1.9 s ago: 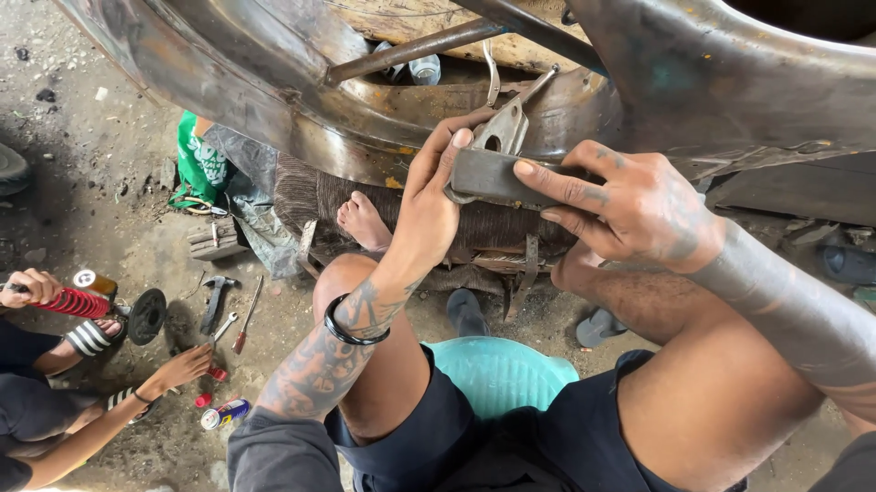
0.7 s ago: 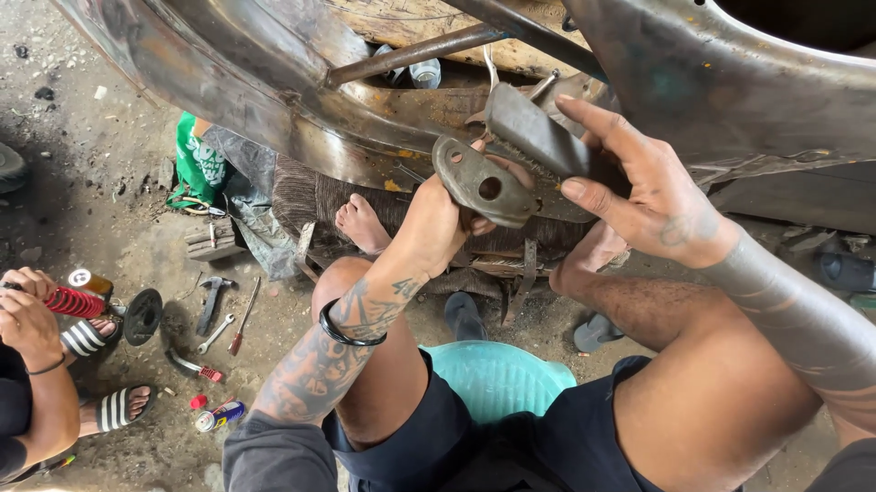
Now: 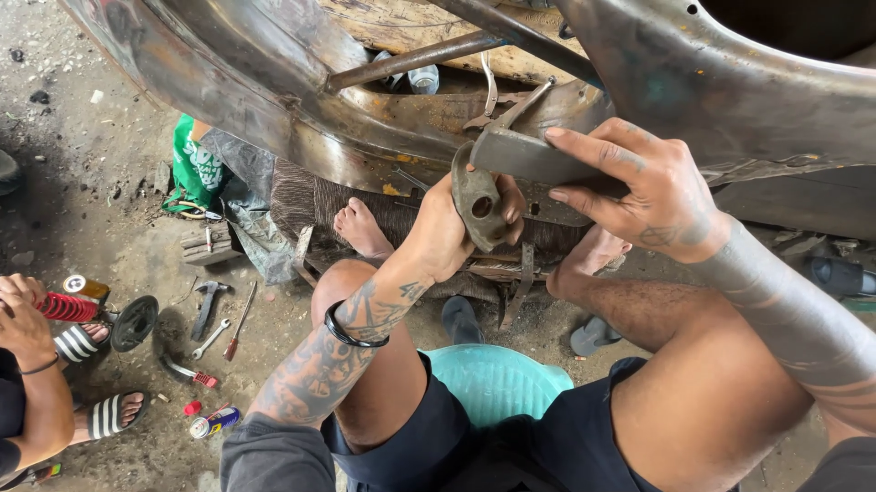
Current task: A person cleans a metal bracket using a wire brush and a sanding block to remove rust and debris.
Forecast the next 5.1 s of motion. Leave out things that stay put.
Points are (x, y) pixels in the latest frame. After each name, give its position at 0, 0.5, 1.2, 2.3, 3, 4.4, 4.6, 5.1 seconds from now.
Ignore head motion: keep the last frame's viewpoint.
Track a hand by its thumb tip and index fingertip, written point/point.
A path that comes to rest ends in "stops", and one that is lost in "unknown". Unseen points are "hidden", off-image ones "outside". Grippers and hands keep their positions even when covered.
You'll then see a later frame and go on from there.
oval metal bracket with holes: (478, 200) (481, 217) (495, 215) (493, 221) (512, 197) (506, 205) (503, 202) (513, 181)
wire brush with dark handle: (568, 167) (548, 188) (607, 147) (586, 161) (589, 152) (566, 172) (563, 169) (571, 152)
left hand: (488, 161)/(508, 202) (498, 178)/(527, 228) (496, 156)/(535, 228) (483, 159)/(528, 200) (476, 183)/(502, 165) (479, 178)/(483, 161) (479, 185)/(492, 170) (486, 182)/(503, 159)
right hand: (557, 194)/(557, 134) (557, 208)/(544, 164) (598, 176)/(612, 114) (583, 191)/(573, 124) (587, 178)/(583, 111) (568, 202)/(558, 133) (563, 199)/(553, 133) (570, 179)/(565, 113)

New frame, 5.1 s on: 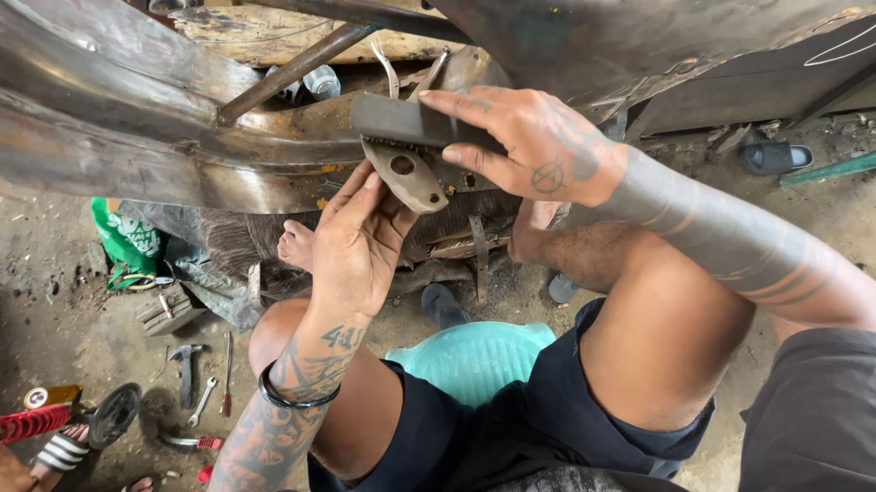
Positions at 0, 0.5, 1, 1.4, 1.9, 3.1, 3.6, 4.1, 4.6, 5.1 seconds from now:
oval metal bracket with holes: (404, 171) (364, 206) (363, 158) (359, 163) (345, 176) (376, 175) (375, 176) (378, 177) (376, 188) (391, 167)
wire brush with dark handle: (441, 128) (437, 177) (429, 221) (432, 247) (450, 196) (436, 182) (440, 169) (472, 139) (455, 148) (455, 194)
left hand: (375, 181)/(388, 151) (338, 214)/(372, 184) (338, 218)/(340, 188) (337, 213)/(340, 169) (338, 193)/(336, 141) (347, 202)/(346, 144) (341, 203)/(347, 146) (354, 191)/(354, 142) (354, 200)/(350, 149) (378, 204)/(372, 148)
right hand: (449, 156)/(421, 91) (460, 207)/(424, 134) (463, 258)/(414, 178) (467, 272)/(418, 205) (479, 219)/(439, 163) (489, 217)/(449, 159) (499, 209)/(463, 149) (502, 170)/(472, 100) (499, 186)/(466, 119) (493, 223)/(463, 153)

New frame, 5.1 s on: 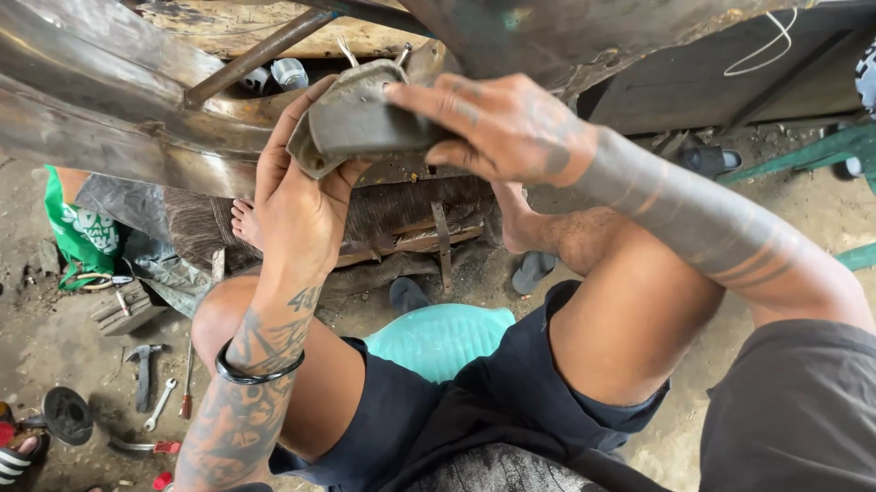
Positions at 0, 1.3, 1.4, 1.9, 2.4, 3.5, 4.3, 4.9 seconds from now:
oval metal bracket with holes: (342, 101) (375, 137) (369, 118) (365, 104) (374, 132) (374, 111) (383, 121) (376, 130)
wire brush with dark handle: (397, 127) (411, 101) (405, 107) (400, 109) (410, 93) (410, 118) (412, 130) (410, 106)
left hand: (331, 133)/(325, 84) (353, 140)/(369, 101) (355, 147)/(360, 98) (342, 135)/(348, 89) (349, 146)/(353, 95) (357, 145)/(358, 95) (368, 158)/(374, 111) (358, 154)/(354, 102)
right hand: (431, 157)/(402, 88) (420, 101)/(407, 61) (414, 112)/(398, 69) (418, 90)/(393, 71) (423, 92)/(394, 61) (435, 110)/(400, 82) (434, 113)/(399, 85) (425, 110)/(398, 73)

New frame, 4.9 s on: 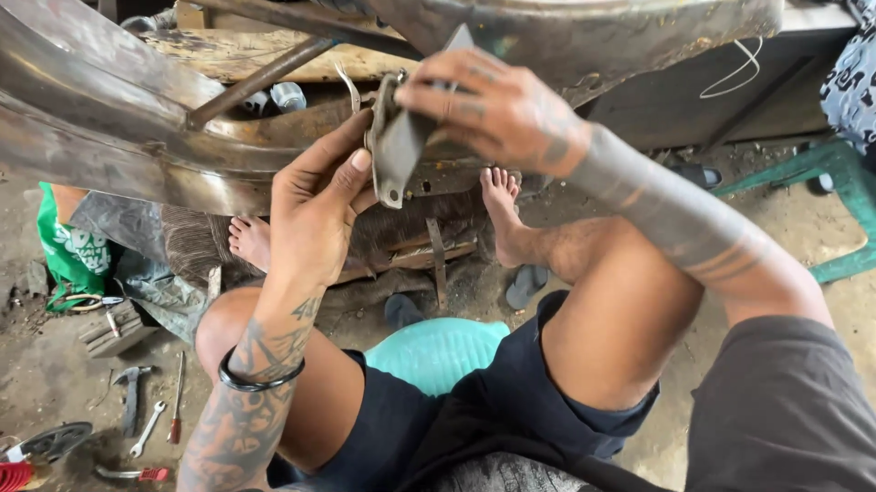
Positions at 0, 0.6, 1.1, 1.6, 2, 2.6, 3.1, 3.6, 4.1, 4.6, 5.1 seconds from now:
oval metal bracket with holes: (383, 142) (402, 150) (397, 148) (385, 132) (400, 154) (392, 144) (394, 150) (372, 128) (364, 130) (374, 146) (367, 152)
wire brush with dark handle: (415, 120) (429, 98) (426, 104) (415, 135) (423, 106) (420, 122) (414, 111) (416, 136) (425, 115) (444, 83) (411, 130)
left hand: (366, 164)/(363, 117) (384, 166)/(385, 120) (380, 171)/(373, 122) (370, 168)/(369, 120) (383, 165)/(384, 121) (377, 161)/(378, 114) (377, 165)/(369, 111) (356, 162)/(346, 104) (344, 162)/(334, 102) (351, 157)/(351, 105) (346, 168)/(351, 121)
right hand: (427, 125)/(405, 90) (444, 110)/(420, 66) (441, 117)/(418, 74) (430, 144)/(402, 104) (440, 118)/(408, 74) (437, 137)/(413, 89) (436, 121)/(406, 73) (429, 151)/(396, 95) (446, 144)/(416, 77) (458, 103)/(434, 47) (436, 149)/(406, 100)

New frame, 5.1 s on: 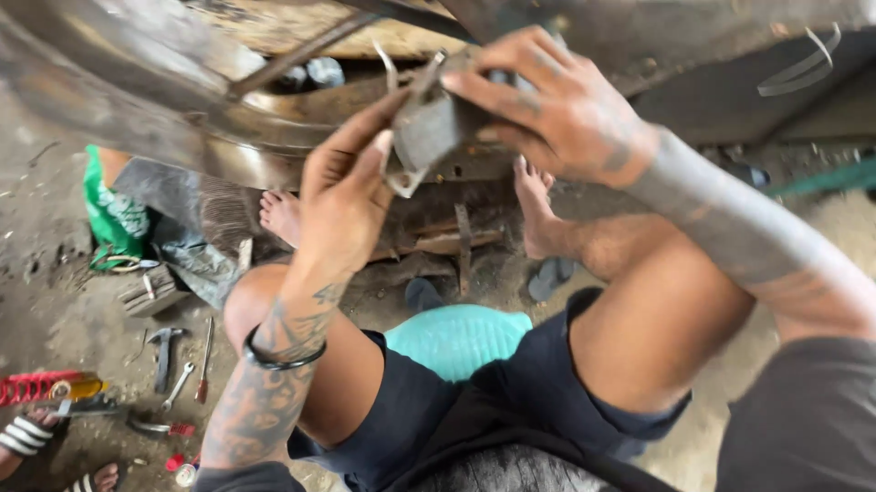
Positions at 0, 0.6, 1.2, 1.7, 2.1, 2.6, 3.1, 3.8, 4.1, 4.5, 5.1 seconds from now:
oval metal bracket with holes: (408, 134) hidden hidden hidden (405, 176) (403, 163) (401, 150) (430, 145) (431, 137) stops
wire brush with dark handle: (456, 112) (439, 148) (447, 130) (440, 129) (432, 116) (445, 140) (455, 134) (458, 111) (462, 115) (458, 147) (454, 141)
left hand: (385, 150)/(394, 100) (404, 148)/(412, 99) (393, 162)/(399, 107) (386, 162)/(388, 99) (384, 161)/(379, 106) (399, 165)/(400, 114) (405, 161)/(403, 108) (413, 162)/(410, 103) (419, 158)/(411, 102) (421, 162)/(421, 110) (421, 163)/(418, 111)
right hand: (480, 133)/(453, 79) (461, 136)/(425, 115) (449, 135)/(438, 100) (453, 138)/(437, 91) (433, 133)/(428, 77) (447, 150)/(436, 106) (473, 141)/(447, 96) (473, 124)/(449, 75) (471, 132)/(449, 84) (474, 158)/(445, 113) (470, 149)/(440, 107)

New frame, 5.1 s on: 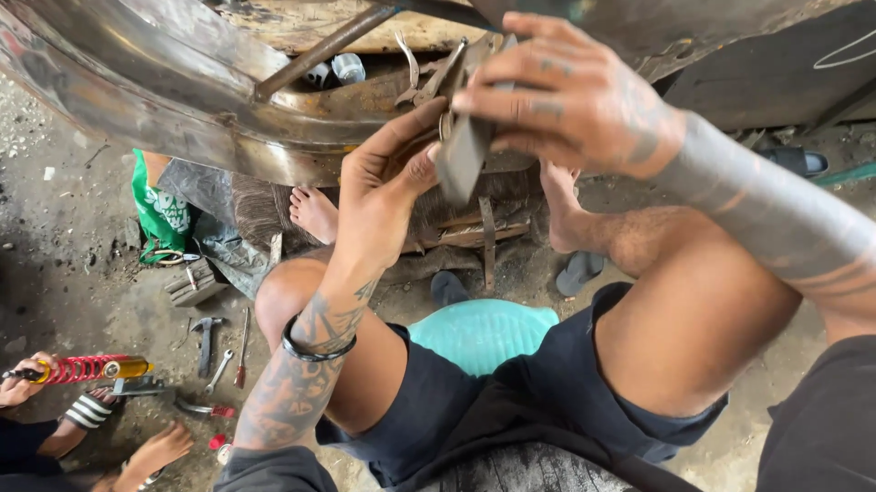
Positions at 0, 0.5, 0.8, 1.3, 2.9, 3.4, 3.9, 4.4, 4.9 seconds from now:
oval metal bracket with holes: (446, 126) (445, 125) (445, 127) (446, 118) hidden (459, 91) (453, 74) (472, 80) (447, 64)
wire brush with dark handle: (472, 134) (475, 139) (476, 135) (477, 129) hidden hidden (479, 64) (501, 47) outside
left hand: (439, 156)/(437, 104) (439, 153)/(437, 101) (438, 156)/(436, 104) (438, 152)/(435, 98) (446, 108)/(459, 102) (444, 96)/(443, 61) (440, 85)/(435, 36) (457, 93)/(456, 42) (416, 92)/(417, 32)
right hand: (489, 141)/(458, 99) (497, 150)/(465, 115) (498, 143)/(469, 98) (498, 138)/(467, 94) (241, 237)/(238, 224) unknown

